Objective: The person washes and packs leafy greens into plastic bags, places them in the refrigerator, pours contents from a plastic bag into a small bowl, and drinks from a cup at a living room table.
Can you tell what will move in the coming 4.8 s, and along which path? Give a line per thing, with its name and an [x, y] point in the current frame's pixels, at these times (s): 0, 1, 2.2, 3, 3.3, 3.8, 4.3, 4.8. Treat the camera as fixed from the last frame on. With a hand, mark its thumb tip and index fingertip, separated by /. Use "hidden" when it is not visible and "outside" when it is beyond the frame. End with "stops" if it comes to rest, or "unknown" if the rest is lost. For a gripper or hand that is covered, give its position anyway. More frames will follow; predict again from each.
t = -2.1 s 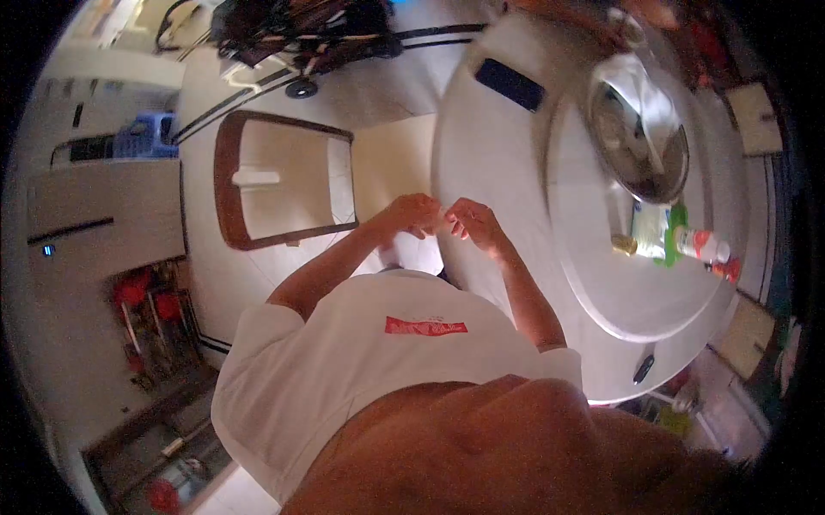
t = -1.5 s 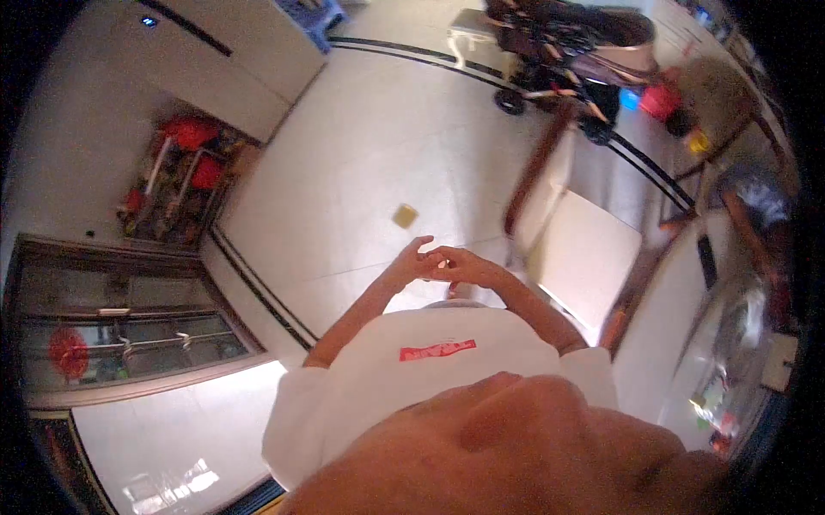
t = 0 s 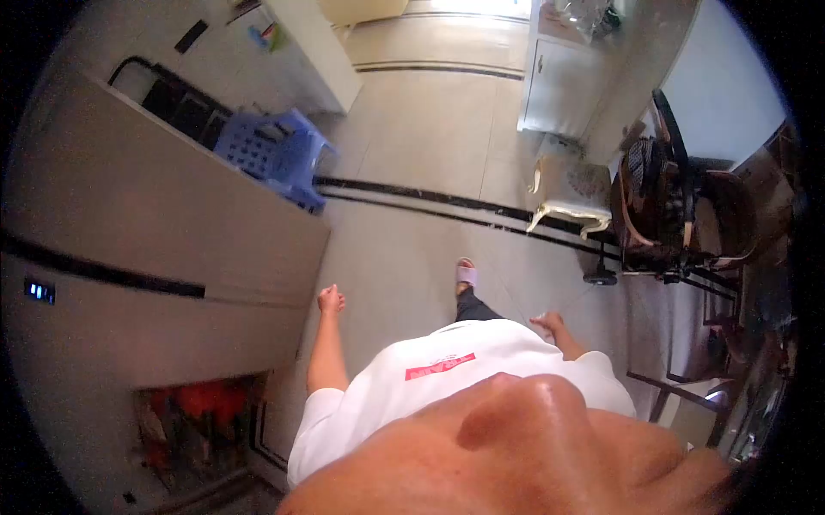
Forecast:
left hand: [336, 285]/[339, 289] [370, 75]/[369, 80] outside outside outside outside outside outside
right hand: [531, 319]/[539, 322] [470, 103]/[482, 113] [469, 0]/[475, 3] outside outside outside outside outside

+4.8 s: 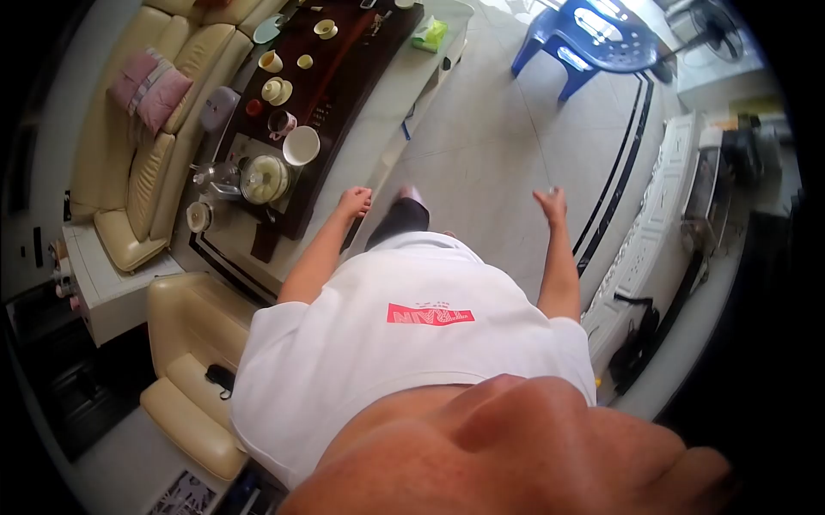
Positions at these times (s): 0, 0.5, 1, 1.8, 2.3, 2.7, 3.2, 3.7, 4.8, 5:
white cup with a wooden lid: hidden outside outside outside outside [332, 27] [317, 40] stops
left hand: [371, 192]/[370, 195] [351, 81]/[353, 86] [353, 78]/[357, 85] [359, 100]/[365, 108] [356, 107]/[362, 115] [358, 119]/[364, 129] [357, 156]/[365, 165] [341, 137]/[346, 144] [467, 274]/[472, 270] [458, 316]/[463, 311]
right hand: [532, 194]/[552, 192] [449, 49]/[463, 44] outside outside outside [333, 27]/[325, 15] [314, 43]/[304, 29] [343, 5]/outside [365, 189]/[362, 184] [358, 227]/[356, 220]

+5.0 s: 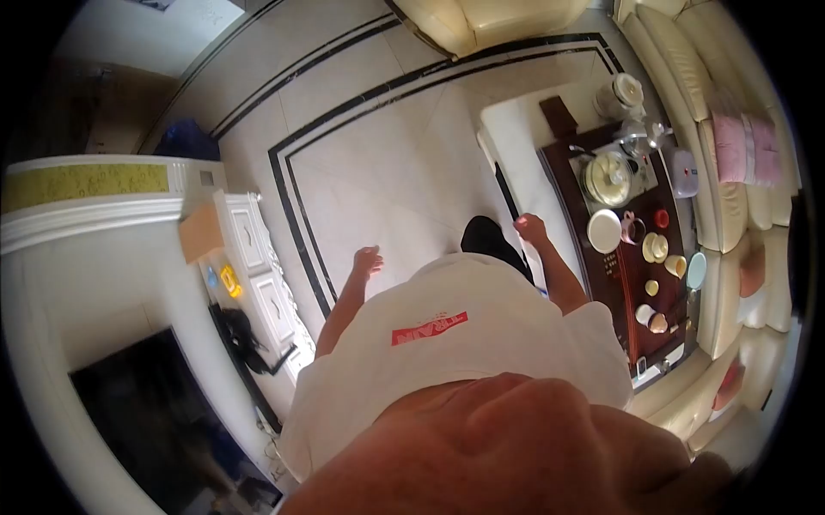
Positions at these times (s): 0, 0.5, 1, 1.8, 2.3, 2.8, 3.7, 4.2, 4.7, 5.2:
left hand: [379, 245]/[379, 249] [326, 132]/[330, 139] [269, 86]/[272, 92] outside outside outside [253, 0]/[248, 5] [234, 13]/[238, 17] [209, 22]/[211, 26] outside
right hand: [515, 223]/[521, 224] [477, 98]/[486, 103] [405, 11]/[406, 13] outside outside outside outside outside outside outside

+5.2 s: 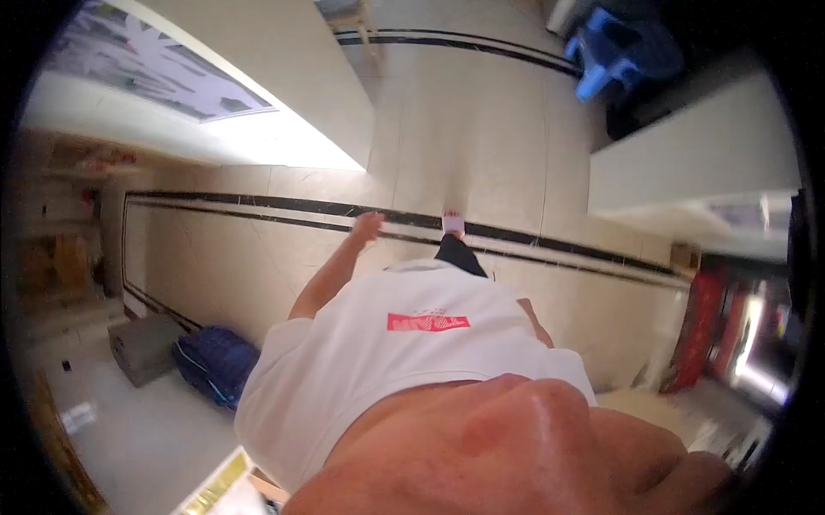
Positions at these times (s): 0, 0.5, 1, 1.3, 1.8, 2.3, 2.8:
left hand: [383, 220]/[384, 222] [318, 215]/[319, 215] [82, 352]/[82, 325] [74, 305]/[77, 286] [66, 297]/[69, 287] [59, 276]/[63, 266] [52, 269]/[54, 259]
right hand: [507, 298]/[508, 303] [436, 148]/[437, 153] [281, 193]/[287, 190] [269, 189]/[277, 187] [153, 211]/[157, 209] [160, 204]/[163, 203] [105, 217]/[107, 214]

